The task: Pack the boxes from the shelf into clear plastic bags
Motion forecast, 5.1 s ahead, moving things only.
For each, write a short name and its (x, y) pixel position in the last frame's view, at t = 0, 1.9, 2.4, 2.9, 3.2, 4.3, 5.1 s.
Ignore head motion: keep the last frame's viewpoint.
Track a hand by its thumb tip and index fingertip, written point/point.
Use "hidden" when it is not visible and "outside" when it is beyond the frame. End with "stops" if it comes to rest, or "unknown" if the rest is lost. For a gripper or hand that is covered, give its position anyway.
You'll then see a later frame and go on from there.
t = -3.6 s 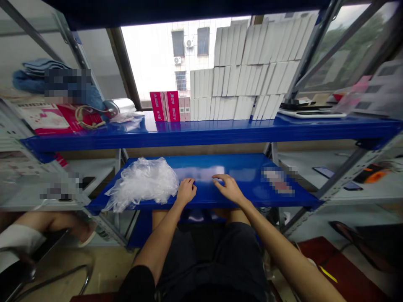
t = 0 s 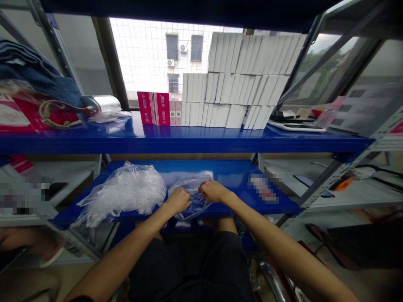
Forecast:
pink and white box: (145, 108) (145, 108) (145, 108) (145, 108) (145, 108) (141, 111) (193, 183)
clear plastic bag: (191, 196) (192, 205) stops
left hand: (190, 201)/(193, 201) (138, 191)/(141, 183) (132, 199)/(136, 195) (126, 103)/(139, 105) (128, 103)/(131, 92) (110, 80)/(128, 92) (180, 177)/(175, 169)
right hand: (203, 194)/(200, 195) (176, 198)/(172, 196) (173, 205)/(168, 202) (166, 134)/(156, 131) (165, 102)/(158, 88) (144, 103)/(162, 79) (212, 179)/(210, 169)

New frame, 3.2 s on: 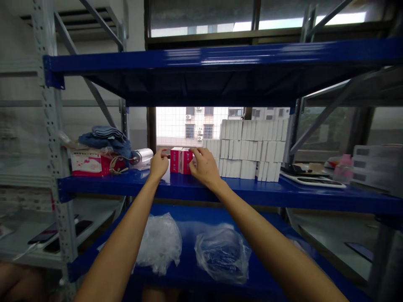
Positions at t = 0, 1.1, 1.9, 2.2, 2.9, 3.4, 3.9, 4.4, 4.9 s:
pink and white box: (176, 161) (176, 166) (215, 234) (216, 246) (220, 245) (222, 243) (220, 258) stops
clear plastic bag: (222, 253) (222, 253) (222, 253) (222, 253) (222, 253) (222, 253) (230, 259) (239, 263) (243, 267)
left hand: (165, 158)/(167, 150) (161, 148)/(168, 152) (203, 226)/(196, 217) (204, 241)/(198, 222) (210, 256)/(201, 228) (208, 235)/(207, 233) (202, 248)/(201, 238) (200, 245)/(201, 238) (208, 247)/(210, 243)
right hand: (192, 160)/(188, 151) (181, 164)/(193, 149) (233, 232)/(231, 220) (230, 250)/(227, 230) (234, 258)/(238, 233) (235, 244)/(236, 239) (236, 261)/(239, 258) (245, 250)/(242, 241) (237, 251)/(234, 239)

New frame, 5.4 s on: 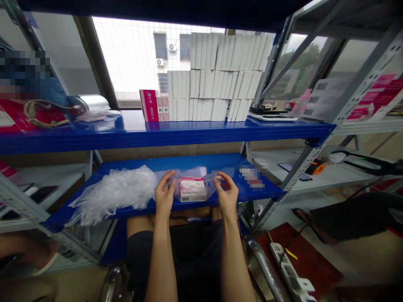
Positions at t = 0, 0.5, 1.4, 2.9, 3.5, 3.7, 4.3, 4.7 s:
left hand: (176, 179)/(176, 173) (193, 169)/(193, 159) (194, 164)/(194, 161) (194, 167)/(192, 165) (191, 167)/(189, 167) (190, 166)/(189, 167) (180, 179)/(180, 181) (183, 182)/(179, 187)
right hand: (215, 179)/(217, 173) (204, 163)/(201, 162) (195, 167)/(196, 165) (190, 171)/(189, 171) (195, 168)/(191, 165) (195, 169)/(191, 165) (209, 175)/(203, 176) (205, 180)/(206, 183)

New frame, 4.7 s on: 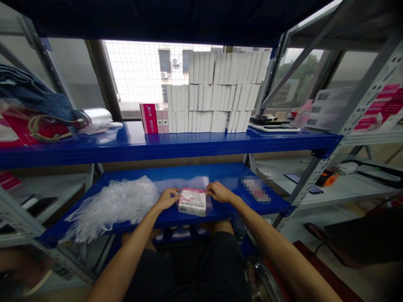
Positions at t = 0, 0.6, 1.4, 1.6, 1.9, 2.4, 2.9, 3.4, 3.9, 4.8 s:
pink and white box: (193, 202) (196, 198) (228, 177) stops
clear plastic bag: (193, 200) (196, 197) (227, 175) stops
clear plastic bag: hidden hidden hidden hidden hidden (112, 202) (147, 186) (183, 193) (183, 189) (183, 198)
left hand: (183, 194)/(178, 200) (185, 191)/(185, 194) (217, 194)/(218, 190) (213, 194)/(216, 192) (176, 188)/(180, 187) (106, 202)/(111, 201) (147, 196)/(149, 194) (186, 218)/(185, 182) (185, 197)/(183, 197) unknown
right hand: (206, 192)/(207, 195) (201, 213)/(199, 192) (224, 184)/(231, 177) (224, 184)/(229, 176) (192, 196)/(191, 196) (129, 215)/(126, 204) (166, 179)/(163, 174) (191, 199)/(195, 198) (201, 189)/(198, 184) (194, 196)/(189, 196)

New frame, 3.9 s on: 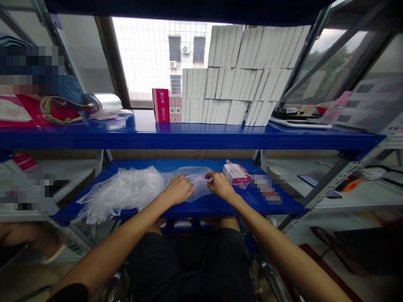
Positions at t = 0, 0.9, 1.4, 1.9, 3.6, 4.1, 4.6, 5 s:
pink and white box: (161, 105) (161, 105) (161, 105) (161, 105) (157, 107) (144, 107) (141, 116) (180, 191)
clear plastic bag: (194, 182) (193, 191) (194, 197) (195, 191) (181, 214) stops
right hand: (210, 183)/(206, 178) (203, 190)/(198, 189) (213, 211)/(199, 194) (207, 199)/(201, 190) (152, 107)/(147, 87) (145, 96)/(145, 87) (146, 118)/(182, 66) (191, 192)/(203, 165)

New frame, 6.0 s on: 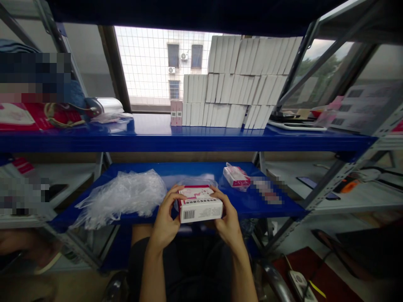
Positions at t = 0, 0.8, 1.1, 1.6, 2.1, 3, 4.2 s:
pink and white box: (200, 204) (199, 190) (198, 192) (197, 199) (197, 197) (199, 199) (192, 198)
clear plastic bag: (201, 180) (201, 180) (201, 180) (201, 180) (197, 195) (199, 200) (195, 199)
left hand: (189, 212)/(186, 202) (191, 198)/(181, 184) (193, 196)/(184, 187) (191, 203)/(184, 197) (182, 201)/(179, 196) (193, 201)/(196, 188) (203, 209)/(205, 195)
right hand: (209, 212)/(211, 197) (214, 199)/(217, 186) (211, 199)/(213, 187) (208, 205)/(209, 196) (217, 201)/(219, 195) (204, 202)/(210, 201) (204, 205)/(199, 202)

